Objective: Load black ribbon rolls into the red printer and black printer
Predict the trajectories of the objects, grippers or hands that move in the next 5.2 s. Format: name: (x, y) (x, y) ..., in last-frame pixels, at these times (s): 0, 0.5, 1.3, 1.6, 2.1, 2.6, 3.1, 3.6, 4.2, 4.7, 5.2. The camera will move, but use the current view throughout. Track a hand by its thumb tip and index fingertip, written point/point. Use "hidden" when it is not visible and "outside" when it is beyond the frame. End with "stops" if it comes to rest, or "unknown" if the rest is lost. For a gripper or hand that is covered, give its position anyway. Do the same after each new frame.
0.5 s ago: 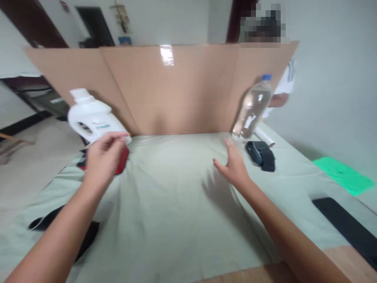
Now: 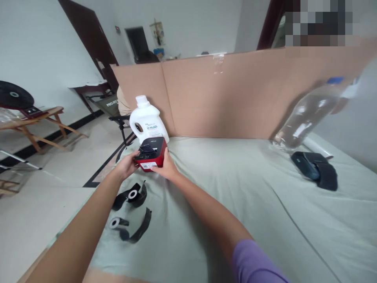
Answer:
red printer with black lid: (151, 153) (188, 151) (233, 180) stops
black ribbon roll with white core: hidden hidden hidden hidden hidden hidden hidden (231, 172) (231, 179) (233, 175) (151, 184)
left hand: (142, 153)/(144, 150) (179, 160)/(177, 145) (222, 191)/(210, 171) (223, 194)/(210, 172) (223, 196)/(210, 173) (223, 197)/(211, 175) (217, 187)/(210, 189) (217, 177)/(213, 182) (228, 174)/(231, 179) (225, 180)/(228, 177) (156, 181)/(147, 183)

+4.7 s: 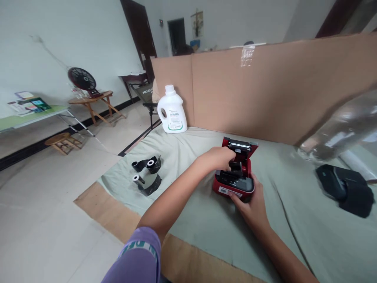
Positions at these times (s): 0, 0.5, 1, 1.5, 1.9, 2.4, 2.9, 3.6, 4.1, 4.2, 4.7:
red printer with black lid: (236, 175) (234, 172) (234, 172) (234, 171) (235, 172) (234, 172) (232, 163) stops
black ribbon roll with white core: (140, 181) (140, 181) (140, 181) (140, 181) (140, 181) (135, 182) (189, 164) (247, 161) (235, 170) (234, 170) (232, 173)
black ribbon roll with white core: (236, 167) (163, 155) (150, 144) (153, 150) (150, 152) stops
left hand: (227, 170)/(230, 168) (167, 154)/(160, 155) (154, 146)/(150, 143) (154, 155)/(150, 151) (128, 156)/(125, 152) (137, 187)/(139, 178) (195, 171)/(196, 163) (241, 184)/(231, 161) (242, 194)/(243, 186) (239, 192)/(240, 186) (237, 193)/(238, 187)
right hand: (229, 190)/(248, 171) (229, 190)/(248, 170) (228, 191)/(248, 170) (228, 190)/(248, 170) (228, 190)/(248, 170) (228, 190)/(248, 169) (239, 165)/(235, 157) (251, 157)/(248, 155) (238, 165)/(233, 166) (238, 166)/(234, 166) (239, 165)/(239, 173)

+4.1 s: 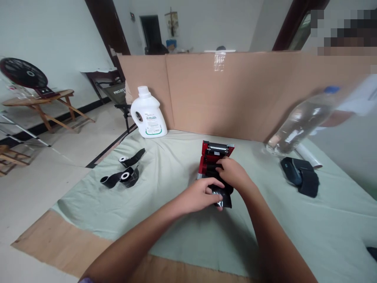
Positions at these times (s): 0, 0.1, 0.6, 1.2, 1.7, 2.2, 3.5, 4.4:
red printer with black lid: (212, 165) (212, 165) (212, 165) (215, 177) stops
black ribbon roll with white core: (217, 173) (216, 173) (214, 176) (216, 181) hidden hidden hidden hidden
black ribbon roll with white core: (125, 161) (125, 161) (125, 161) (125, 161) (125, 161) (125, 161) (125, 161) (102, 196)
left hand: (224, 197)/(225, 188) (221, 196)/(222, 188) (220, 197)/(220, 190) (218, 199)/(221, 198) (214, 205)/(220, 205) (201, 170)/(202, 165) (194, 164)/(197, 168) (105, 197)/(106, 185)
right hand: (219, 167)/(216, 168) (220, 168)/(216, 168) (220, 167)/(221, 175) (229, 162)/(230, 165) (229, 174)/(230, 160) (228, 174)/(231, 161) (229, 175)/(229, 162) (230, 173)/(228, 163)

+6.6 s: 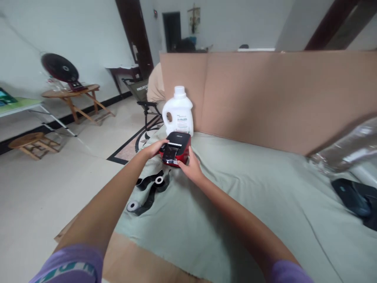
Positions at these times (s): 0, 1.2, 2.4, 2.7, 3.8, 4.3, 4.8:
small black printer: (355, 198) (340, 198) (257, 195) (259, 198) (256, 197) stops
left hand: (169, 140)/(172, 139) (318, 271)/(304, 237) (291, 247)/(277, 248) (239, 190)/(243, 182) (234, 195)/(238, 183) stops
right hand: (179, 162)/(189, 145) (323, 191)/(349, 182) (276, 196)/(269, 182) (274, 202)/(266, 188) (271, 204)/(266, 188) stops

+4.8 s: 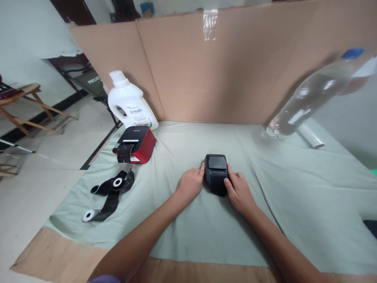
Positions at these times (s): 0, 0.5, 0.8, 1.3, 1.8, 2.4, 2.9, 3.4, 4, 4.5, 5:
black ribbon roll with white core: (92, 216) (92, 216) (92, 216) (92, 216) (92, 216) (92, 216) (92, 216) (92, 216) (99, 209) (62, 224) (146, 183)
black ribbon roll with white core: hidden hidden hidden (218, 165) (218, 165) (219, 157) (143, 200) (132, 203) (135, 201) stops
left hand: (198, 177)/(203, 165) (200, 174)/(205, 163) (199, 170)/(207, 161) (199, 164)/(208, 155) (205, 155)/(213, 155) (216, 159)/(221, 152) (143, 201)/(141, 189) (138, 203)/(136, 192) (98, 219)/(96, 213) (81, 214)/(71, 221) (148, 176)/(154, 168)
right hand: (226, 178)/(226, 164) (226, 179)/(226, 165) (227, 180)/(227, 164) (227, 180)/(225, 164) (228, 179)/(226, 164) (228, 179)/(225, 165) (229, 178)/(227, 165) (228, 177)/(229, 165) (226, 178)/(228, 164) (226, 177)/(227, 164) (221, 182)/(217, 170)

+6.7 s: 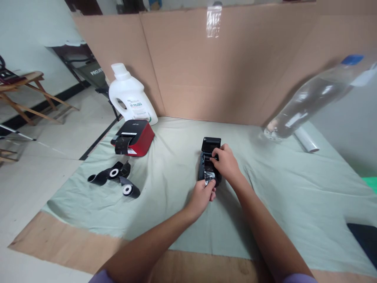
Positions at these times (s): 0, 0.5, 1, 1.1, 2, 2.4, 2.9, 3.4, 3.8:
small black printer: (209, 164) (210, 167) (210, 169) (210, 170) (208, 169) (210, 165) (281, 159) (301, 157) (322, 167)
left hand: (215, 178)/(213, 189) (217, 184)/(218, 193) (216, 187)/(218, 195) (216, 187)/(218, 196) (216, 187)/(216, 199) (224, 207)/(220, 212) (271, 153)/(266, 153) (297, 158)/(294, 158) (233, 145)/(235, 141)
right hand: (213, 158)/(213, 156) (218, 153)/(214, 147) (214, 161)/(212, 153) (214, 162)/(212, 153) (205, 163)/(213, 152) (204, 171)/(213, 151) (269, 163)/(293, 148) (294, 159)/(312, 151) (265, 158)/(290, 140)

